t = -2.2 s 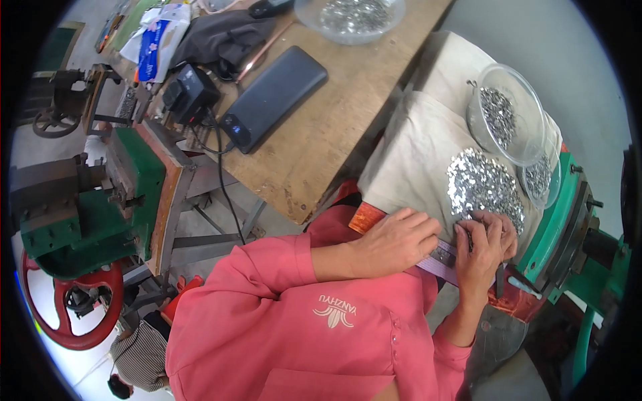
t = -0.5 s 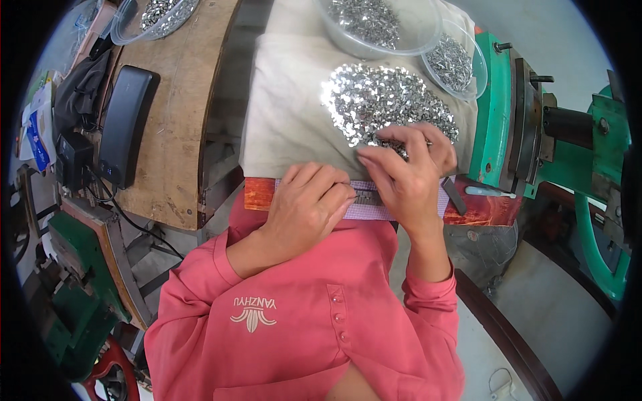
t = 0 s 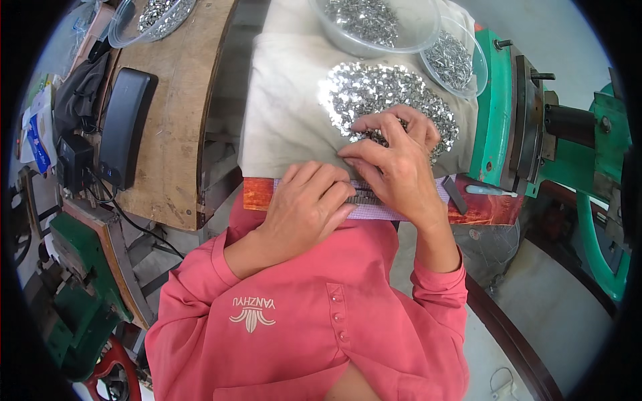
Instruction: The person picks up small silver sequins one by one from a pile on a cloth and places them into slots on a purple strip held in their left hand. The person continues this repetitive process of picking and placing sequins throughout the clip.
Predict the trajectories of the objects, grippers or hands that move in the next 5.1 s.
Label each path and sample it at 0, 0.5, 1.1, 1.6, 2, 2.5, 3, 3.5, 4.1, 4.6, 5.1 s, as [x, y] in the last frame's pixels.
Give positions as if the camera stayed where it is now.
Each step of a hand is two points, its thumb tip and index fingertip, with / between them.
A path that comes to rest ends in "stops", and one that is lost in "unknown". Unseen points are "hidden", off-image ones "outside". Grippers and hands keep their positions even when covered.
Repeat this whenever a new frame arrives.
right hand: [356, 161]/[355, 156] [372, 188]/[378, 185] [359, 143]/[360, 138] [375, 188]/[378, 183] [378, 204]/[381, 195] [368, 202]/[372, 198] [377, 174]/[378, 170] [378, 185]/[383, 181] [374, 155]/[374, 148] [365, 151]/[365, 143] [357, 146]/[360, 142]

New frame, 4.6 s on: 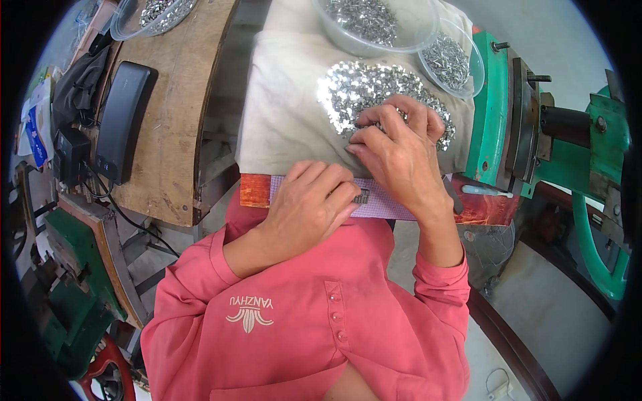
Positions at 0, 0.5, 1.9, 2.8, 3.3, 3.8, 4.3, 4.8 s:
slotted dark metal strip: [360, 196] [364, 197] [337, 190] [357, 186] stops
left hand: [350, 208]/[352, 194] [352, 203]/[354, 195] [296, 199]/[301, 180] [298, 185]/[300, 159] [287, 178]/[286, 147] [384, 164]/[401, 149] [466, 69]/[464, 61] [467, 63]/[464, 61]
right hand: [362, 149]/[362, 142] [354, 144]/[357, 140] [369, 202]/[379, 189] [435, 78]/[437, 63] [422, 63]/[422, 56] [435, 65]/[435, 59] [477, 55]/[471, 54] [479, 60]/[469, 55]

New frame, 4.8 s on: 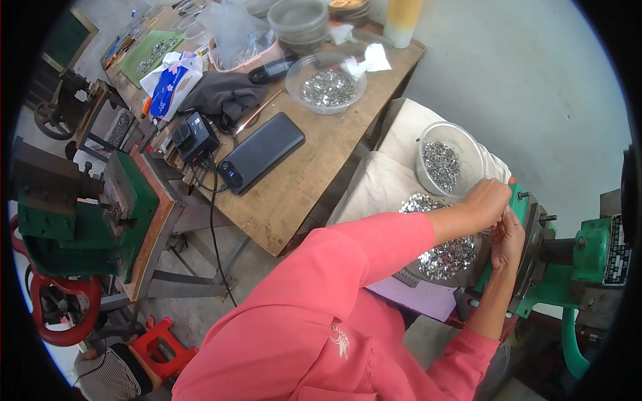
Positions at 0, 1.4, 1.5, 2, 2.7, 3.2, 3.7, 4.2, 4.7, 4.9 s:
slotted dark metal strip: [404, 278] [404, 278] [404, 278] [404, 278] [389, 269] [394, 265] [400, 261] [395, 265] [389, 267] [387, 269]
left hand: [497, 207]/[496, 206] [502, 201]/[503, 196] [498, 202]/[500, 195] [449, 205]/[458, 186] [366, 265]/[372, 254] [382, 266]/[380, 251] [383, 257]/[382, 243] [374, 260]/[375, 247] [370, 267]/[373, 252] [370, 270]/[374, 254]
right hand: [507, 205]/[501, 200] [510, 201]/[504, 198] [507, 199]/[502, 198] [494, 214]/[497, 214] [408, 259]/[413, 256] [417, 248]/[420, 245] [415, 240]/[422, 236] [413, 248]/[418, 250] [404, 255]/[408, 254] [395, 257]/[398, 255]

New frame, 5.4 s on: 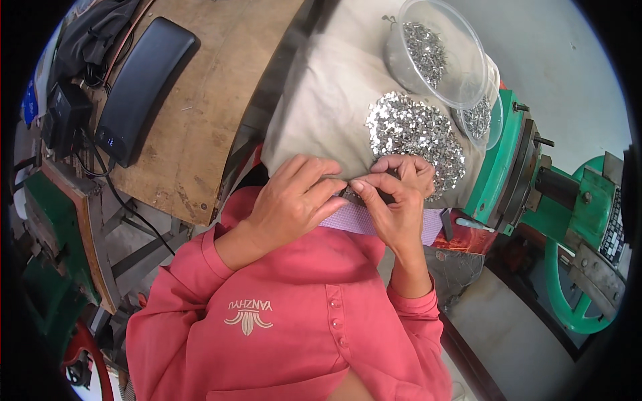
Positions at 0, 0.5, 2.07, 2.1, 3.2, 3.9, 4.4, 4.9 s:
slotted dark metal strip: [352, 194] [352, 194] [358, 195] [359, 195] [360, 196] [365, 198] stops
right hand: [352, 187]/[359, 181] [355, 192]/[361, 185] [371, 198]/[379, 190] [371, 198]/[378, 190] [380, 203]/[388, 194] [391, 206]/[396, 196] [389, 204]/[394, 198] [387, 202]/[395, 198]

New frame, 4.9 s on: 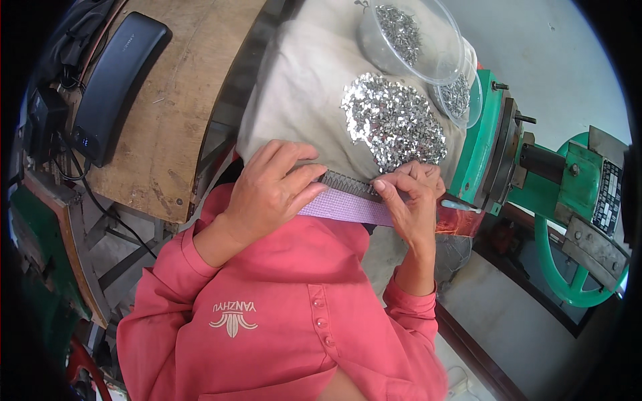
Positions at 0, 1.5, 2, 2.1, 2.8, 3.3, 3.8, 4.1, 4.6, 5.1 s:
slotted dark metal strip: [346, 183] [349, 185] [349, 187] [348, 187] [348, 187] [347, 186] [332, 182] [347, 187] [344, 188] [337, 189]
left hand: [316, 189]/[318, 170] [316, 188]/[316, 169] [309, 188]/[314, 169] [308, 187]/[314, 168] [310, 187]/[313, 168] [308, 188]/[312, 169] [309, 188]/[315, 168] [308, 189]/[313, 170] [303, 189]/[308, 169] [297, 191]/[304, 171]
right hand: [369, 187]/[376, 183] [385, 193]/[386, 184] [381, 211]/[389, 202] [378, 210]/[385, 202] [377, 208]/[383, 201] [378, 205]/[382, 200] [343, 184]/[349, 175] [378, 171]/[384, 166] [455, 120]/[459, 116] [409, 217]/[417, 213]

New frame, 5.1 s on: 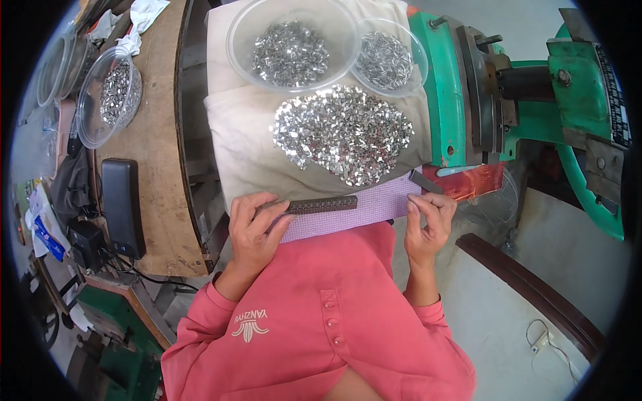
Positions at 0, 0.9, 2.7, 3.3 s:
flat dark metal bar: [426, 182] [427, 185] [319, 206] [328, 206]
left hand: [289, 219]/[284, 202] [289, 218]/[285, 204] [291, 219]/[280, 209] [302, 215]/[302, 199]
right hand: [406, 202]/[410, 196] [428, 196]/[437, 181] [348, 213]/[354, 195] [358, 208]/[361, 195]

